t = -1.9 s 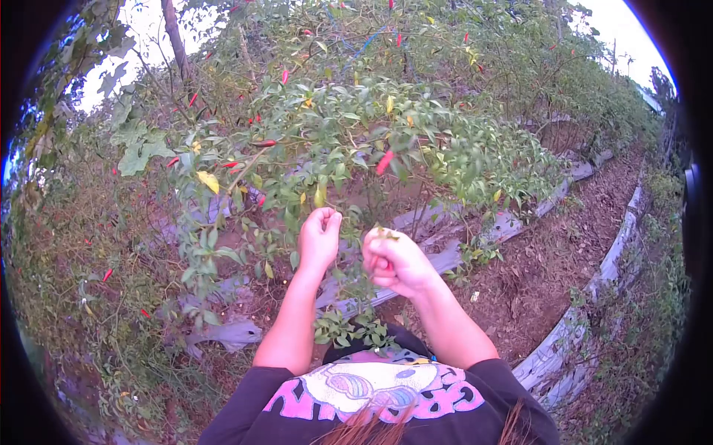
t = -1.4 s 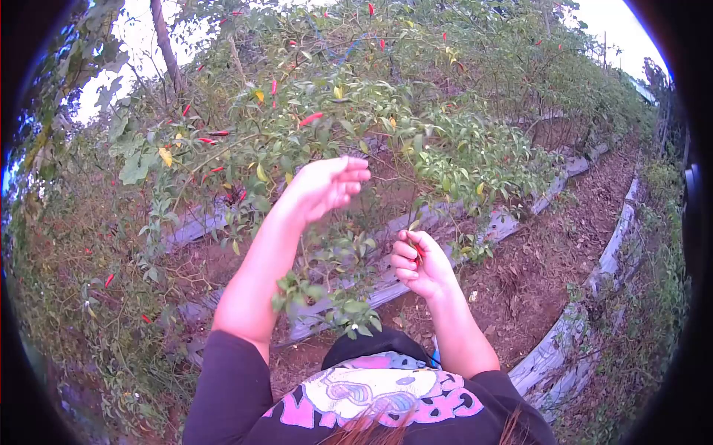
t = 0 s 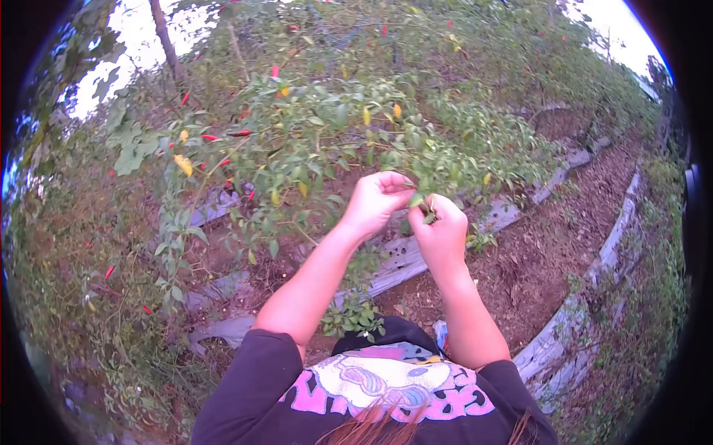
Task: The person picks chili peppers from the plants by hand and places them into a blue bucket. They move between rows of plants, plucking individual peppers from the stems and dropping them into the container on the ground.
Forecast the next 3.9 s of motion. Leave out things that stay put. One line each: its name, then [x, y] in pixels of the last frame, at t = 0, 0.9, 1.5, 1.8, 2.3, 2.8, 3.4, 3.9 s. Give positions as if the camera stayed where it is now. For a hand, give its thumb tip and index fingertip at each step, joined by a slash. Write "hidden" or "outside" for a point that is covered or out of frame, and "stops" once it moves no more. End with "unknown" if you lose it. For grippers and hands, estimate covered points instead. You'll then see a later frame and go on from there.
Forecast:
bunch of red chili peppers: [429, 214] [399, 280] [404, 247] [396, 203] [393, 210] [400, 217] [404, 216] [402, 223]
left hand: [411, 193]/[410, 186] [230, 177]/[215, 167] [307, 210]/[308, 194] [344, 245]/[346, 239] [348, 260]/[349, 252] stops
right hand: [417, 207]/[423, 211] [393, 260]/[397, 272] [392, 221]/[381, 225] [379, 193]/[378, 196] [374, 211]/[378, 209] [375, 216]/[384, 212] [384, 215]/[385, 211] [393, 212]/[390, 207]

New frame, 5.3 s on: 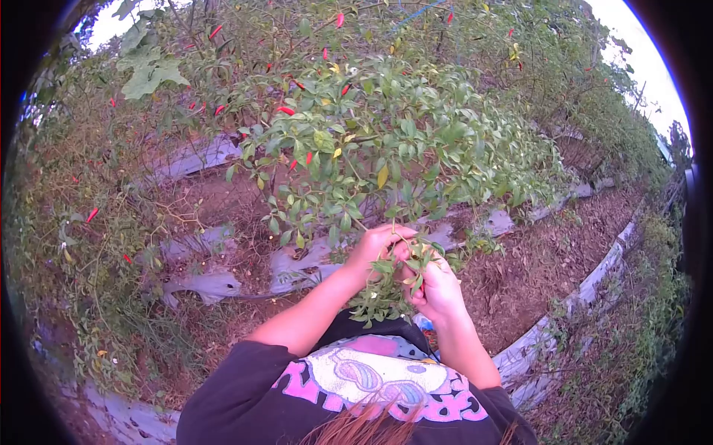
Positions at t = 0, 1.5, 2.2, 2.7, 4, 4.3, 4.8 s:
left hand: [405, 247]/[411, 235] [388, 212]/[377, 200] [361, 227]/[351, 210] [369, 229]/[354, 215] [371, 232]/[366, 218] [364, 224]/[372, 223] [270, 201]/[276, 181]
right hand: [415, 260]/[408, 256] [475, 330]/[470, 333] [496, 250]/[490, 247] [480, 256]/[478, 249] [499, 256]/[505, 248] [489, 260]/[495, 250] [479, 263]/[483, 250]

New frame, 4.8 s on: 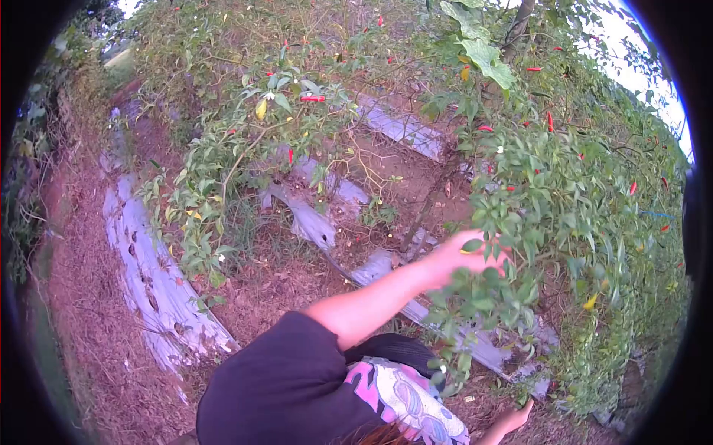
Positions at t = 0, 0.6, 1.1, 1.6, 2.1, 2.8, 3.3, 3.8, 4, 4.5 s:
red chili pepper: [313, 99] [313, 99] [313, 99] [313, 99] [313, 99] [313, 99] [313, 99] [313, 99] [313, 99] [334, 116]
left hand: [495, 259]/[503, 245] [287, 214]/[289, 208] [219, 156]/[218, 148] [219, 158]/[218, 154] [218, 165]/[215, 168] [274, 174]/[267, 163] [305, 95]/[334, 111] [312, 95]/[332, 102] [319, 95]/[333, 95] [331, 116]/[349, 115]
right hand: [521, 406]/[532, 399] [490, 394]/[489, 393] [378, 317]/[378, 314] [228, 174]/[224, 156] [219, 175]/[221, 171] [321, 162]/[319, 162] [325, 125]/[319, 125] [336, 92]/[325, 90] [337, 87]/[327, 82] [346, 113]/[336, 109]

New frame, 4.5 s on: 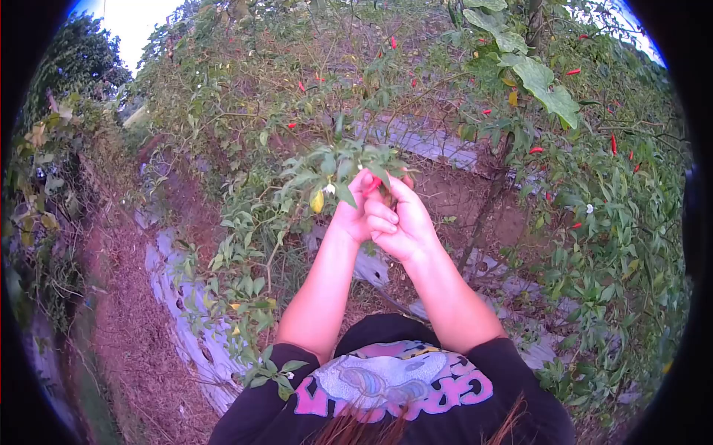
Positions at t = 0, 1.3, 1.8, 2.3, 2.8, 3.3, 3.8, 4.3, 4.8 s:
red chili pepper: [375, 181] [387, 297] [381, 279] [377, 263] [373, 250] [346, 233] [316, 215] [287, 196] [301, 191]
left hand: [370, 174]/[390, 170] [400, 228]/[405, 224] [329, 199]/[318, 190] [350, 220]/[353, 221] [350, 233]/[351, 228] [341, 241]/[345, 241] [340, 259]/[343, 263] [350, 260]/[353, 261] [343, 301]/[345, 298]
right hand: [388, 173]/[376, 171] [390, 280]/[386, 277] [393, 279]/[385, 284] [362, 230]/[363, 231] [364, 241]/[364, 246] [399, 167]/[397, 171] [280, 161]/[279, 162] [282, 188]/[288, 194] [300, 170]/[300, 177]

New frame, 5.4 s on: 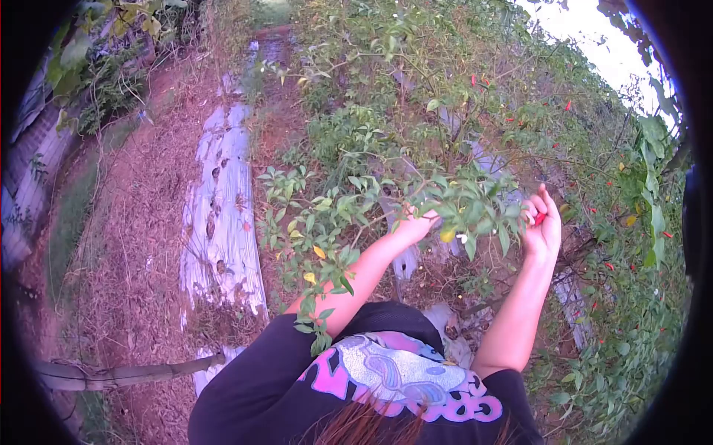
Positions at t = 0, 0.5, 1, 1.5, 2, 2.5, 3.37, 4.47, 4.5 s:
red chili pepper: [538, 219] [552, 268] [561, 318] [590, 372] [584, 330] [576, 300] hidden [545, 356] [545, 356]
left hand: [438, 216]/[437, 207] [446, 232]/[447, 219] [537, 273]/[541, 267] [613, 264]/[617, 256] [610, 268]/[608, 272] [602, 264]/[597, 268] [602, 267]/[603, 269] [594, 344]/[590, 347] [591, 344]/[588, 347]
right hand: [545, 190]/[541, 183] [514, 257]/[511, 258] [572, 298]/[573, 296] [602, 356]/[604, 353] [573, 318]/[574, 318] [586, 294]/[583, 298] [578, 302]/[579, 301] [563, 353]/[562, 349] [564, 353]/[563, 349]

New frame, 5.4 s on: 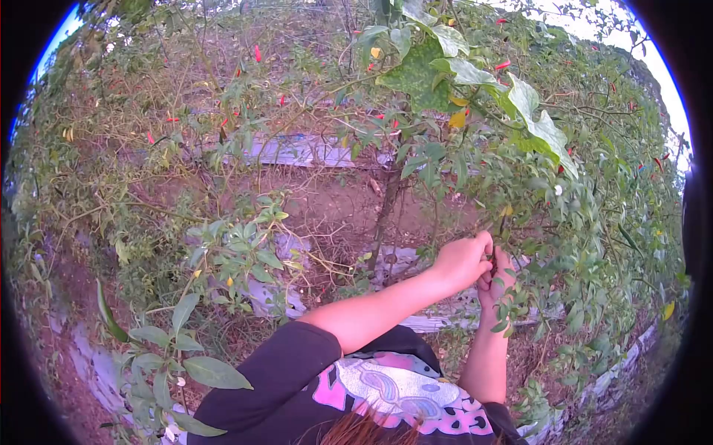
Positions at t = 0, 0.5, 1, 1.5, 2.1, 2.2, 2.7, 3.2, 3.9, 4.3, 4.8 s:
left hand: [489, 265]/[484, 250] [424, 194]/[423, 193] [372, 130]/[378, 136] [385, 128]/[390, 134] [383, 135]/[383, 134] [382, 136]/[383, 135] [375, 132]/[377, 133] [367, 125]/[371, 134] [358, 120]/[362, 128] [362, 136]/[364, 138] [372, 154]/[376, 153]
right hand: [499, 249]/[494, 254] [505, 265]/[505, 257] [504, 267]/[508, 259] [459, 271]/[456, 269] [423, 197]/[419, 193] [424, 177]/[421, 175] [416, 156]/[414, 154] [415, 157]/[415, 156] [411, 161]/[412, 161] [410, 161]/[412, 161] [407, 156]/[409, 157]

